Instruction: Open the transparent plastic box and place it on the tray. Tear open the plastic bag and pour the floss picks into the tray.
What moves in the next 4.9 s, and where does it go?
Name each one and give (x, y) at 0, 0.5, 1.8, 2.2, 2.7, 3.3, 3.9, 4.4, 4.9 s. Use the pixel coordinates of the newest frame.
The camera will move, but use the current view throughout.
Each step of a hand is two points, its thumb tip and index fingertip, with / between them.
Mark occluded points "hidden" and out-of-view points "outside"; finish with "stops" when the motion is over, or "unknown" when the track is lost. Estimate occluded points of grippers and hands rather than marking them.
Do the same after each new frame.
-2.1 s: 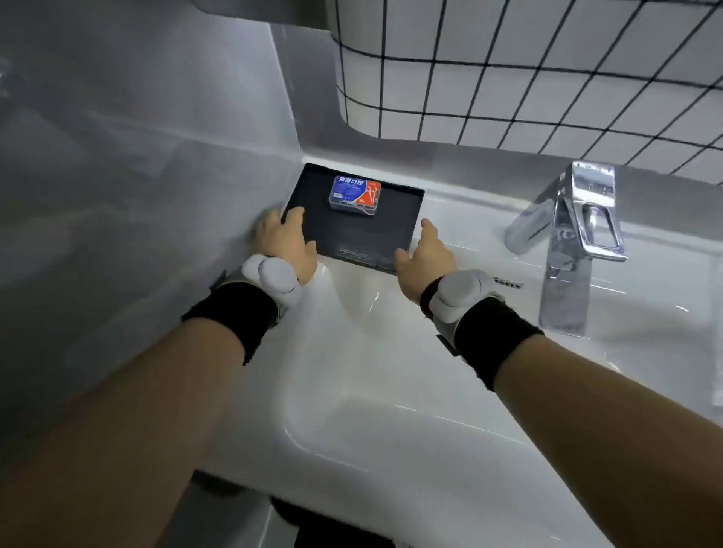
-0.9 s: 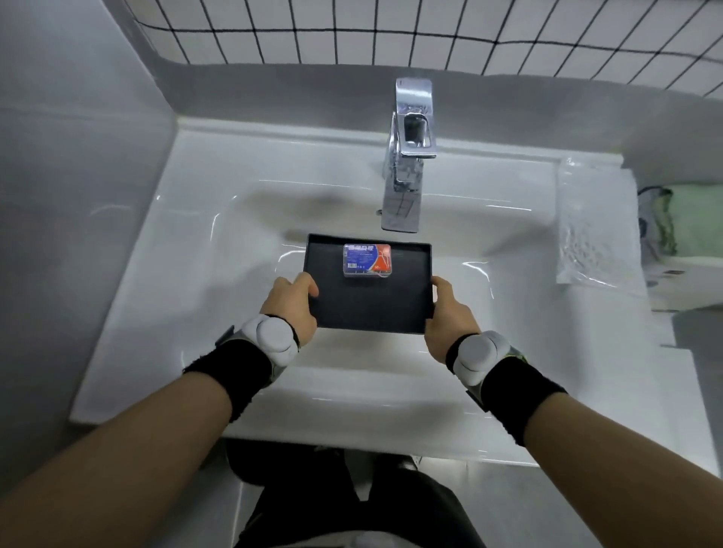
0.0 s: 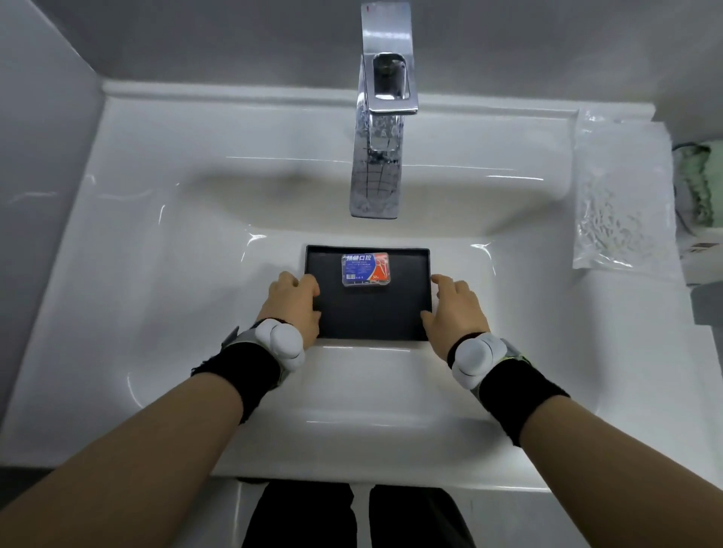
transparent plastic box with labeled lid: (366, 269) (365, 276) (371, 302) (394, 284) (405, 265) (419, 252) (419, 252) (419, 252) hidden
translucent plastic bag: (625, 194) (625, 194) (625, 194) (625, 194) (625, 194) (625, 194) (625, 194) (610, 195) (595, 189)
pile of white floss picks: (613, 226) (613, 226) (613, 226) (613, 226) (613, 226) (613, 226) (613, 226) (613, 216) (564, 231)
left hand: (313, 309)/(313, 291) (354, 291)/(352, 257) (359, 324)/(357, 274) (384, 301)/(372, 241) (388, 276)/(379, 232) (444, 285)/(434, 275) (610, 245)/(587, 210) (623, 233)/(573, 195) (547, 262)/(552, 242)
right hand: (426, 310)/(435, 274) (380, 287)/(377, 248) (392, 286)/(388, 287) (421, 248)/(416, 255) (427, 233)/(426, 234) (454, 284)/(452, 300) (676, 278)/(656, 279) (690, 268)/(679, 245) (719, 170)/outside

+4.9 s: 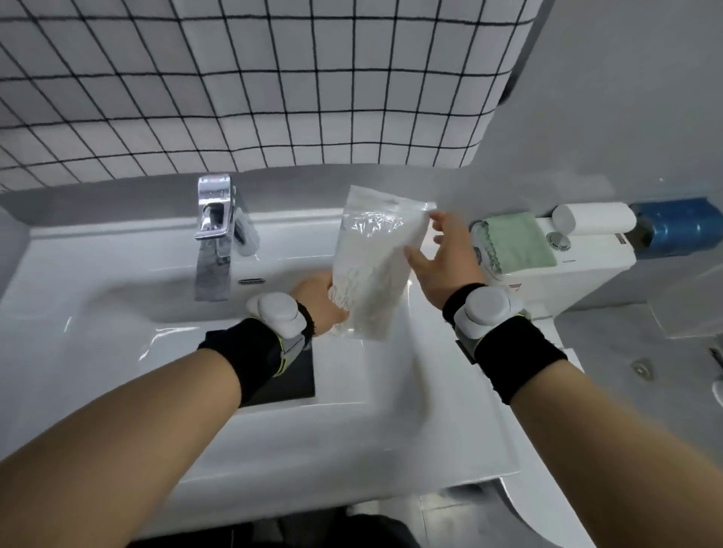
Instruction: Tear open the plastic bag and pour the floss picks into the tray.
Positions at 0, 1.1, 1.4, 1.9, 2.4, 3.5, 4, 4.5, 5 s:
translucent plastic bag: (375, 262) (213, 422) (218, 420) (225, 402) (227, 381) (225, 390) (211, 372) (213, 391) (219, 375)
left hand: (348, 314)/(349, 300) (175, 372)/(172, 410) (215, 376)/(213, 406) (205, 375)/(203, 390) (210, 391)/(201, 397) (215, 395)/(213, 405) (200, 388)/(204, 401) (182, 388)/(177, 403) (170, 378)/(171, 342)
right hand: (407, 245)/(429, 214) (199, 387)/(205, 402) (200, 403)/(214, 413) (205, 390)/(225, 398) (227, 402)/(231, 399) (215, 401)/(223, 396) (203, 395)/(223, 389) (230, 369)/(239, 368) (238, 354)/(245, 347)

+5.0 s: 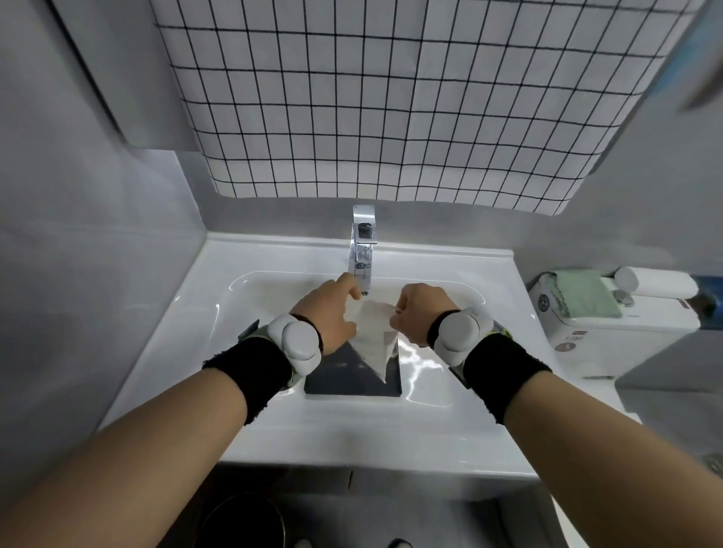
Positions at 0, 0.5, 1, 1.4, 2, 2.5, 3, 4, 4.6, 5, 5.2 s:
translucent plastic bag: (374, 333) (392, 339) (391, 324) (397, 317) (393, 338) (387, 341) (375, 330) (387, 311) (392, 308) (403, 311) (405, 314)
pile of white floss picks: hidden hidden (414, 346) (417, 324) (419, 339) (396, 343) (338, 365) (345, 371) stops
left hand: (352, 324)/(355, 300) (390, 332)/(380, 330) (372, 290)/(363, 296) (355, 288)/(360, 289) (346, 324)/(349, 328) (333, 337)/(338, 356) (327, 341)/(328, 357) (343, 340)/(347, 336) (351, 347)/(349, 337) (362, 335)/(366, 339) (364, 334)/(362, 339)
right hand: (397, 315)/(399, 314) (403, 296)/(401, 300) (443, 307)/(447, 308) (441, 321)/(436, 328) (448, 329)/(444, 331) (434, 324)/(430, 326) (417, 306)/(412, 309) (431, 288)/(424, 291) (435, 285)/(427, 289) (452, 284)/(446, 287) (455, 290)/(449, 292)

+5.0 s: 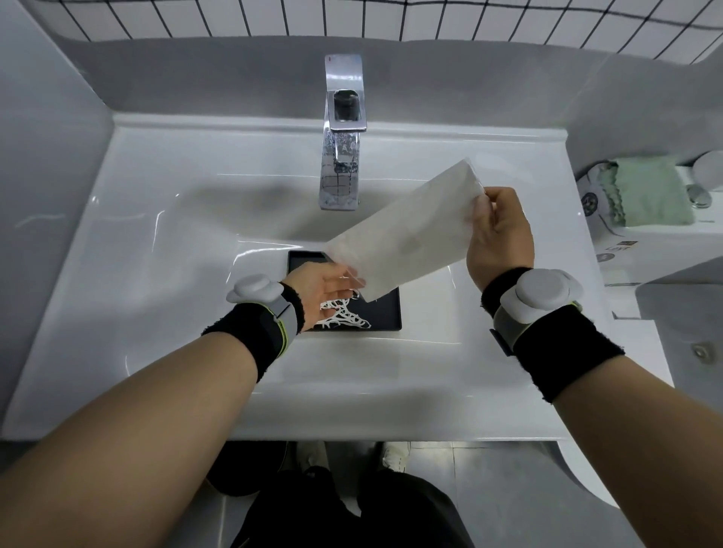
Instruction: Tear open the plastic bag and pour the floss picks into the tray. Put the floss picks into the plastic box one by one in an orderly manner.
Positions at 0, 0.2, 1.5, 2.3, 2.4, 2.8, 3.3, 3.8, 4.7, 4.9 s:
translucent plastic bag: (407, 234) (409, 238) (244, 308) (168, 467) (180, 462) (213, 441) (242, 449) stops
left hand: (349, 270)/(355, 276) (352, 269)/(348, 276) (83, 416)/(51, 391) outside outside (153, 500)/(148, 497) (132, 530)/(135, 543) (136, 534)/(148, 539) (313, 320)/(319, 313) (322, 316)/(322, 300)
right hand: (486, 198)/(475, 202) (488, 206)/(478, 208) (311, 353)/(318, 336) (126, 537)/outside (157, 507)/(143, 518) (221, 461)/(205, 476) (180, 517)/(167, 528) outside (377, 313)/(376, 328) (367, 303)/(367, 316)

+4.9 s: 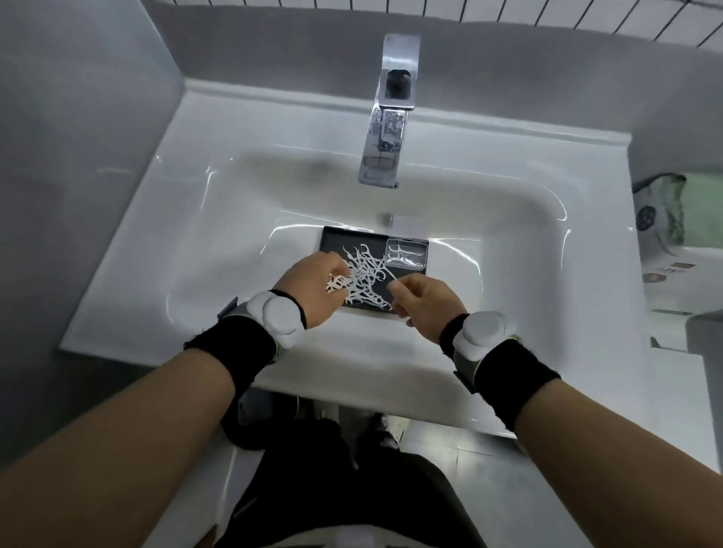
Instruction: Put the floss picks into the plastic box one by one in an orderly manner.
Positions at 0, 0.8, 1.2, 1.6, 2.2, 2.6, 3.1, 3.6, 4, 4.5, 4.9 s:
small bunch of white floss picks: hidden hidden (361, 279) (368, 283) (382, 267) (401, 246) (405, 243) (403, 239) (403, 239) (403, 244) (404, 251)
left hand: (346, 288)/(348, 273) (348, 291)/(358, 265) (355, 288)/(357, 275) (361, 294)/(361, 285) (361, 268)/(359, 274) (368, 265)/(370, 253) (378, 257)/(378, 258) (373, 259)/(372, 265) (396, 253)/(398, 258) (395, 234)/(397, 233) (388, 245)/(393, 236)
right hand: (390, 282)/(389, 295) (369, 298)/(377, 290) (377, 289)/(379, 289) (378, 288)/(381, 291) (400, 268)/(399, 274) (419, 248)/(419, 253) (425, 245)/(425, 252) (415, 239)/(412, 234) (402, 261)/(399, 256) (413, 247)/(410, 249) (418, 256)/(415, 247)

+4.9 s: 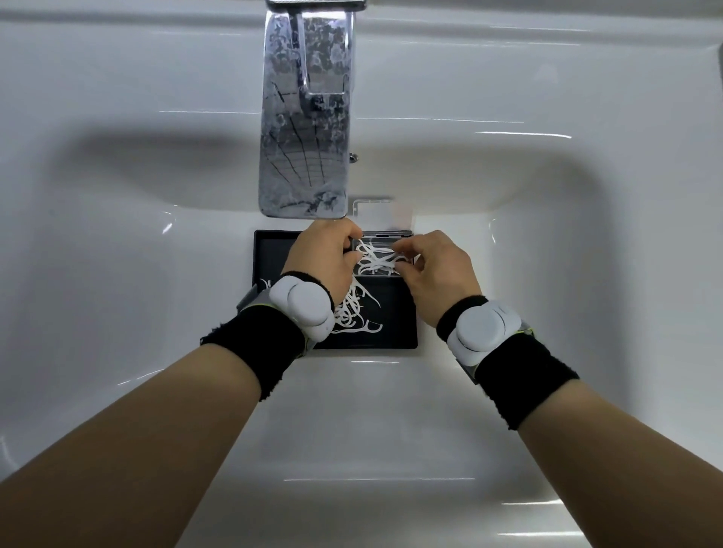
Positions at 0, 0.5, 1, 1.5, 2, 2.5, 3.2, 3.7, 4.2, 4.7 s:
small bunch of white floss picks: hidden hidden hidden hidden hidden (310, 320) (322, 306) (339, 272) (376, 254) (381, 255)
left hand: (355, 249)/(361, 233) (370, 247)/(367, 247) (368, 252)/(365, 246) (333, 257)/(333, 257) (285, 327)/(288, 285) (299, 330)/(297, 299) (302, 298)/(300, 295) (321, 268)/(321, 260) (323, 253)/(327, 252) (359, 240)/(359, 241)
right hand: (401, 259)/(394, 245) (400, 259)/(399, 251) (403, 257)/(396, 254) (384, 269)/(378, 262) (331, 337)/(333, 290) (318, 328)/(323, 308) (343, 314)/(350, 314) (348, 281)/(346, 282) (407, 250)/(402, 262) (403, 258)/(407, 233)

